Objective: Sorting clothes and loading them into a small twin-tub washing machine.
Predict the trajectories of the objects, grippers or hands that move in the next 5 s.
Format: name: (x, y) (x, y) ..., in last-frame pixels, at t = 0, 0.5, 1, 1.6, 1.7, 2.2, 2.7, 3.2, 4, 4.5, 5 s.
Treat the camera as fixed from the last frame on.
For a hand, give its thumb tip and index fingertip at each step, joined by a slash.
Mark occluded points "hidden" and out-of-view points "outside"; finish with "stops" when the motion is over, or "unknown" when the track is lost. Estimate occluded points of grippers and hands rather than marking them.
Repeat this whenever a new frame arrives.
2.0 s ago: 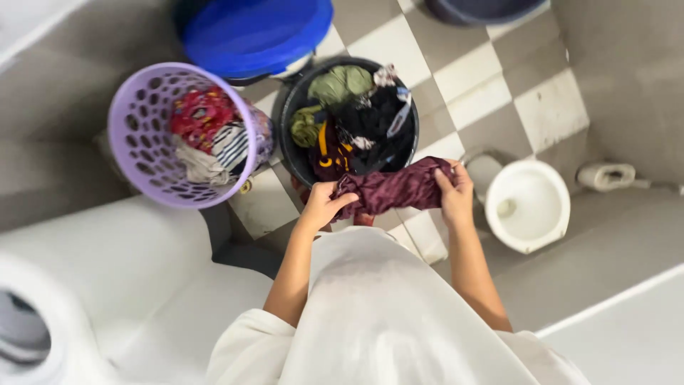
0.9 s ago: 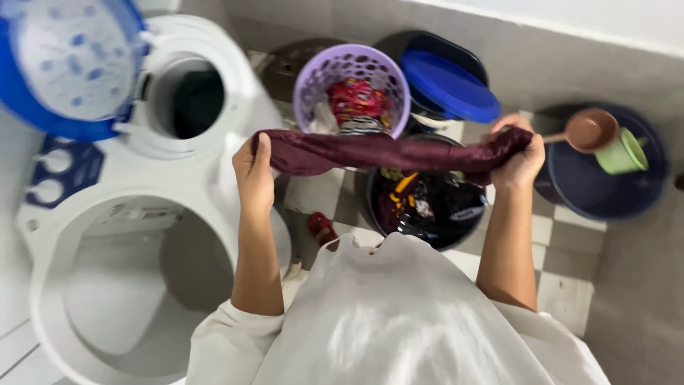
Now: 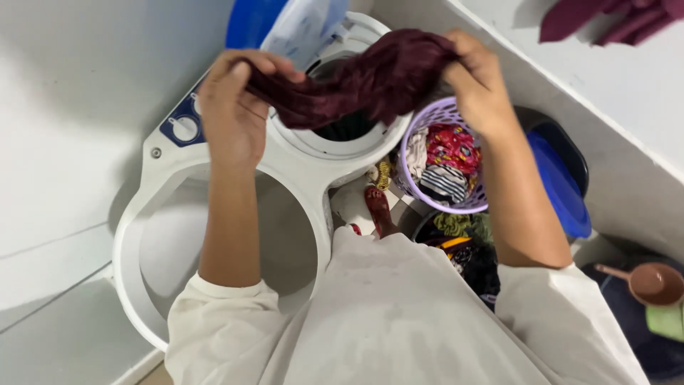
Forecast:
maroon garment: (358, 86) (336, 86) (330, 118) (331, 147) (329, 148) hidden hidden hidden hidden hidden hidden
blue spin tub lid: (262, 24) (262, 24) (262, 24) (262, 24) (262, 24) (262, 24) (268, 23) (262, 35) outside stops
translucent hinged inner lid: (305, 27) (305, 27) (305, 27) (305, 27) (305, 27) (305, 27) (305, 27) (281, 42) (279, 4) stops
white perforated spin cap: (308, 34) (308, 34) (308, 34) (308, 34) (308, 34) (308, 34) (308, 34) (299, 49) (332, 76) (328, 89) (337, 107)
left hand: (236, 68)/(260, 69) (298, 112)/(299, 115) (348, 151)/(333, 136) (361, 161)/(359, 165) (361, 160)/(359, 164) (363, 154)/(357, 154) (361, 155)/(357, 152) (332, 151)/(330, 143) (332, 129)/(328, 94) (334, 124)/(337, 102) (353, 141)/(342, 118)
right hand: (444, 74)/(429, 60) (359, 70)/(355, 55) (348, 111)/(339, 110) (339, 142)/(324, 135) (336, 145)/(322, 147) (346, 113)/(344, 111) outside outside (355, 43)/(355, 39) (373, 94)/(344, 89) (368, 115)/(340, 109)

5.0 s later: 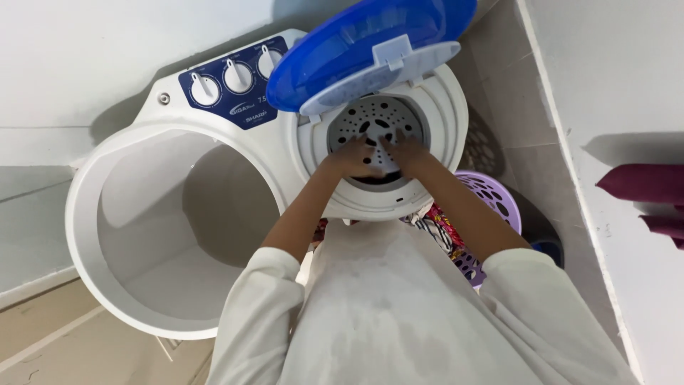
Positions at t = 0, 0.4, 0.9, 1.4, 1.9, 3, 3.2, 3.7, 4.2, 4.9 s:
blue spin tub lid: (366, 45) (366, 45) (366, 45) (366, 45) (366, 45) (362, 54) (372, 77) (377, 130) (378, 137) (378, 137)
translucent hinged inner lid: (379, 78) (379, 78) (379, 78) (379, 78) (379, 78) (361, 153) (370, 153) hidden hidden hidden
white perforated spin cap: (374, 133) (379, 142) (385, 204) (382, 181) (373, 148) (361, 149) (361, 149) hidden hidden hidden
left hand: (370, 170)/(373, 140) (359, 169)/(370, 123) (369, 165)/(364, 136) (368, 162)/(363, 133) (377, 166)/(375, 142) (343, 18)/(331, 24) (370, 87)/(354, 82) (386, 214)/(387, 208) (272, 82)/(263, 73) (272, 65)/(277, 65)
right hand: (399, 155)/(376, 133) (395, 167)/(369, 123) (385, 167)/(374, 132) (377, 158)/(382, 129) (431, 74)/(440, 55) (386, 207)/(390, 189) (407, 202)/(413, 185) (467, 184)/(471, 169) (357, 188)/(358, 158) (358, 187)/(357, 158)

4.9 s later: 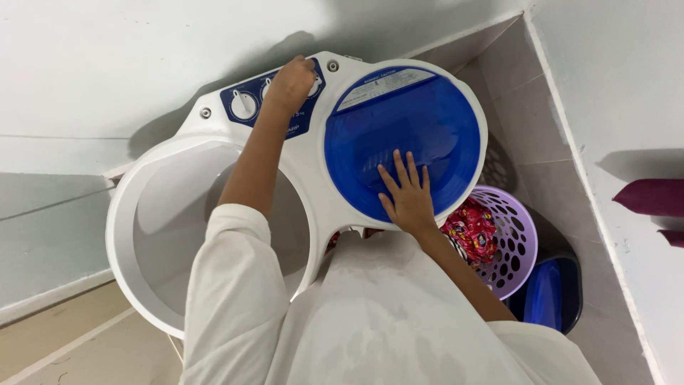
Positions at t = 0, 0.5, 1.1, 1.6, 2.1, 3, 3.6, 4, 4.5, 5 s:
white spin timer knob: (311, 82) (310, 78) (301, 105) stops
left hand: (304, 77)/(308, 77) (307, 85)/(309, 85) (326, 99)/(329, 95) (281, 230)/(280, 227) (296, 286)/(290, 300) (375, 301)/(371, 286) (388, 258)/(381, 224) (394, 262)/(391, 224) (339, 226)/(338, 220) (352, 249)/(350, 226)
right hand: (379, 192)/(380, 165) (379, 194)/(379, 166) (376, 187)/(383, 159) (447, 262)/(447, 267) (454, 347)/(447, 363) (442, 309)/(449, 303) (414, 241)/(413, 215) (418, 249)/(417, 226) (454, 263)/(459, 244) (416, 259)/(420, 236)

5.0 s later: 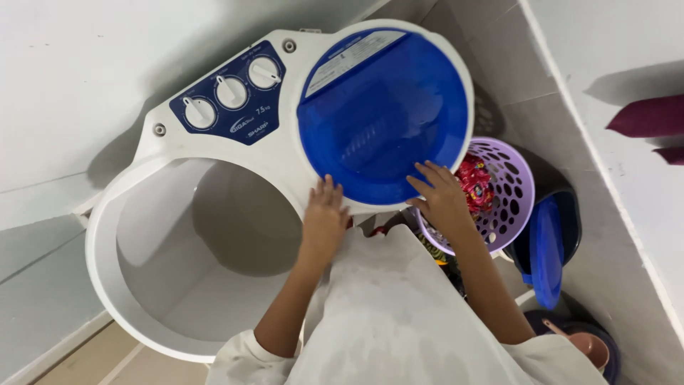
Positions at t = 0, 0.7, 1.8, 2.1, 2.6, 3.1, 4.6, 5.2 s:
blue spin tub lid: (383, 118) (393, 119) (382, 92) (387, 112) (377, 110) stops
translucent hinged inner lid: hidden hidden (384, 167) hidden hidden hidden (375, 136) (361, 56)
white spin timer knob: (264, 73) (264, 73) (264, 73) (264, 73) (259, 59) (262, 65) (249, 81) (249, 81)
left hand: (345, 207)/(337, 184) (367, 214)/(349, 194) (302, 210)/(288, 196) (309, 200)/(297, 186) (264, 74)/(256, 59) (248, 50)/(248, 57) (323, 156)/(310, 139) (336, 204)/(333, 198)
right hand: (410, 201)/(409, 177) (417, 205)/(421, 178) (391, 104)/(404, 103) (396, 159)/(415, 153) (388, 185)/(409, 166) (388, 185)/(412, 166) (417, 182)/(412, 165) (409, 32)/(433, 57)

